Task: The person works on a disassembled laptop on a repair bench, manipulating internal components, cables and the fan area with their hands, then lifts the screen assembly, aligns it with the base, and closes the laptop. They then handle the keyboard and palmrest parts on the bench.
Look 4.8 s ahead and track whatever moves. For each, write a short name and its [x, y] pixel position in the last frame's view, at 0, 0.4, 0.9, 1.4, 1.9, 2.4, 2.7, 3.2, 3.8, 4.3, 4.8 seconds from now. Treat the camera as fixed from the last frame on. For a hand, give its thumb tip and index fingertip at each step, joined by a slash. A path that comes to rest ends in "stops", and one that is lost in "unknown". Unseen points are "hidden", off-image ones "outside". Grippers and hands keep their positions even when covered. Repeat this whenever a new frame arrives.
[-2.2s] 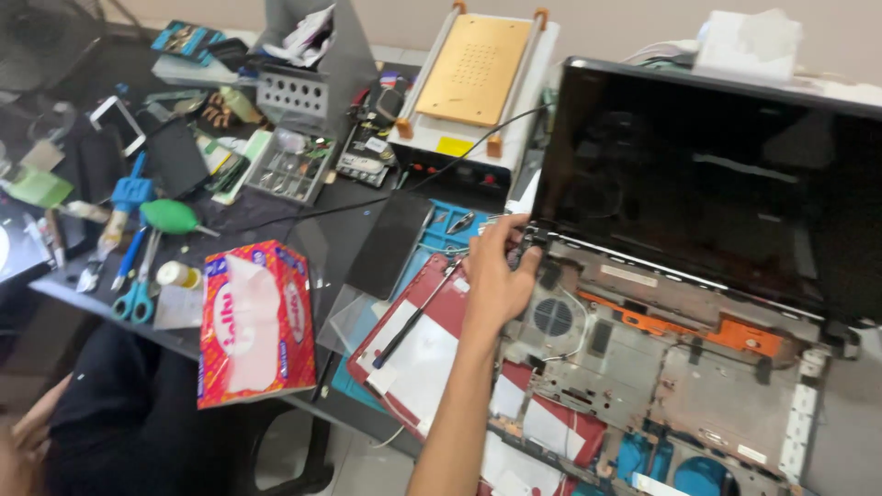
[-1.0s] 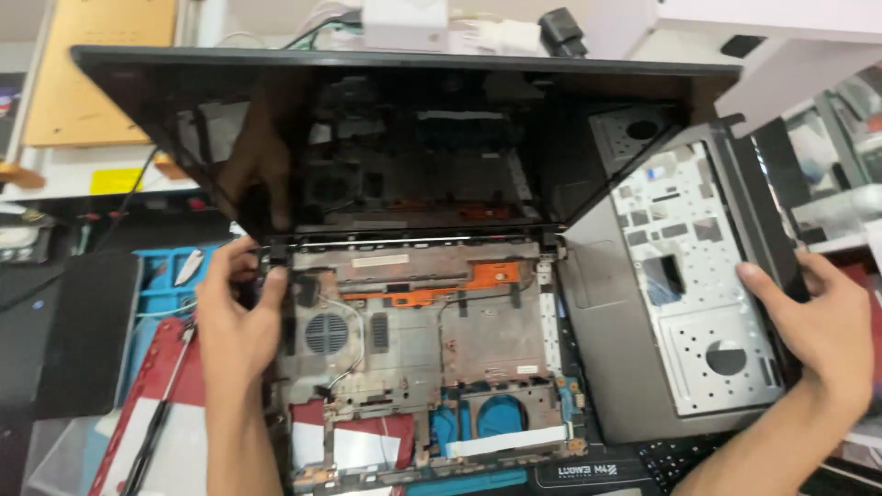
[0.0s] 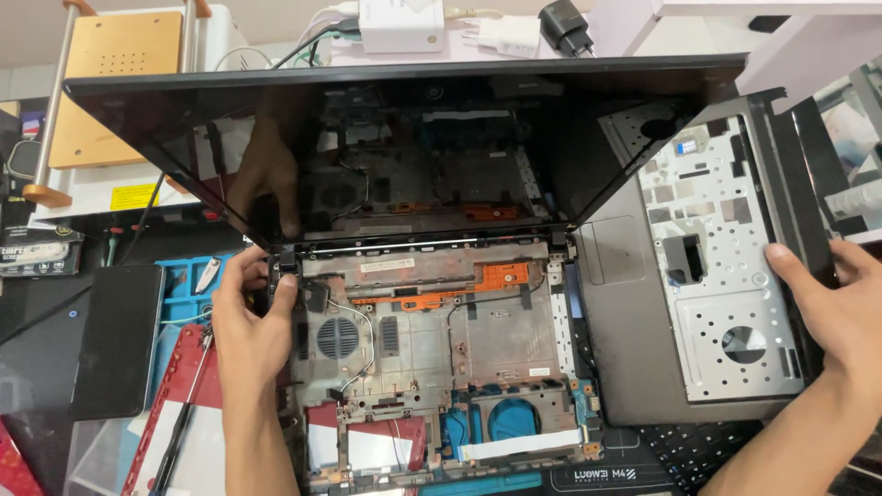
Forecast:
black Acer laptop with exposed base: [427, 276] [426, 273] [419, 274] [416, 276] [414, 263] [406, 264] [401, 254] [401, 248] [399, 249] [392, 253] [409, 255]
gray laptop palmrest with metal plate: [706, 262] [717, 244] [727, 237] [759, 217] [805, 211] [797, 195] [753, 206] [710, 214] [713, 213] [742, 220] [742, 220]
black laptop keyboard: [689, 449] [689, 449] [689, 449] [689, 449] [689, 449] [689, 449] [689, 449] [689, 449] [689, 449] [689, 449] [681, 421]
left hand: [291, 282]/[265, 251] [292, 285]/[268, 254] [296, 282]/[272, 256] [299, 285]/[274, 258] [297, 281]/[271, 253] [296, 280]/[271, 266] [288, 288]/[265, 275] [285, 286]/[262, 270] [285, 290]/[262, 275] [281, 289]/[261, 276] [288, 282]/[266, 265]
right hand: [772, 255]/[794, 253] [792, 246]/[815, 244] [806, 245]/[828, 242] [850, 230]/[881, 233] outside outside [822, 196]/[857, 196] [763, 208]/[810, 191] [781, 199]/[816, 174] [841, 221]/[864, 183] [649, 484]/[691, 383]

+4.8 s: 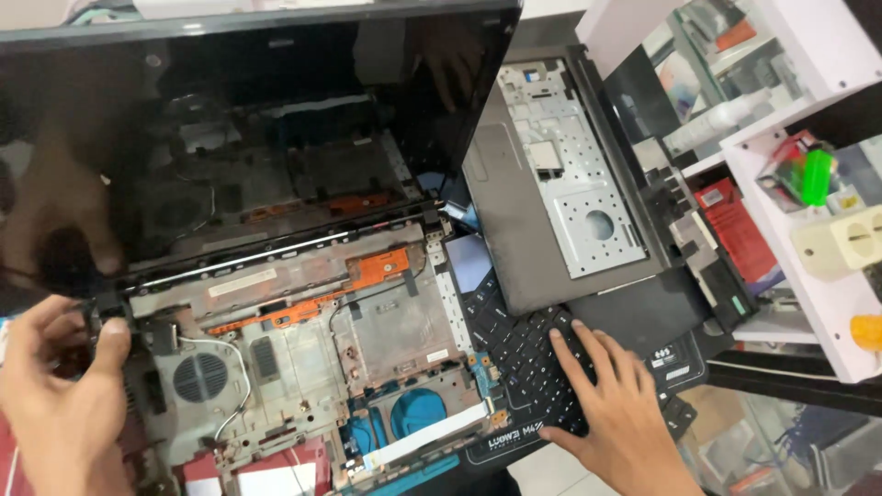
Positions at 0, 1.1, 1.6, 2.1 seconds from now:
black laptop keyboard: [551, 372] [660, 335] [590, 225] [579, 201]
right hand: [543, 434]/[559, 333] [683, 421]/[698, 308] [568, 277]/[614, 183] [557, 233]/[613, 150]

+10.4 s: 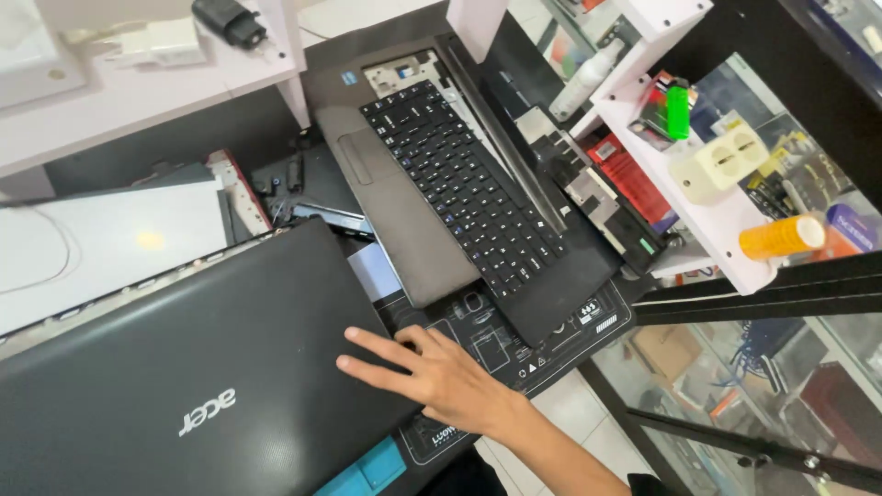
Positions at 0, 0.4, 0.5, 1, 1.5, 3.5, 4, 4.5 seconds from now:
black Acer laptop with exposed base: [207, 386] [201, 370] [200, 369] [253, 286] stops
gray laptop palmrest with metal plate: [425, 186] [425, 186] [425, 186] [402, 181] [418, 191] hidden hidden hidden
black laptop keyboard: [462, 189] [462, 189] [462, 189] [442, 185] [439, 201] [539, 170] [509, 190] [491, 192]
right hand: [416, 382]/[343, 362] [423, 373]/[377, 347] [433, 325]/[414, 301] [448, 275]/[492, 193] [456, 300]/[493, 209] [518, 237]/[591, 161] [493, 255]/[553, 173] [481, 263]/[535, 178]

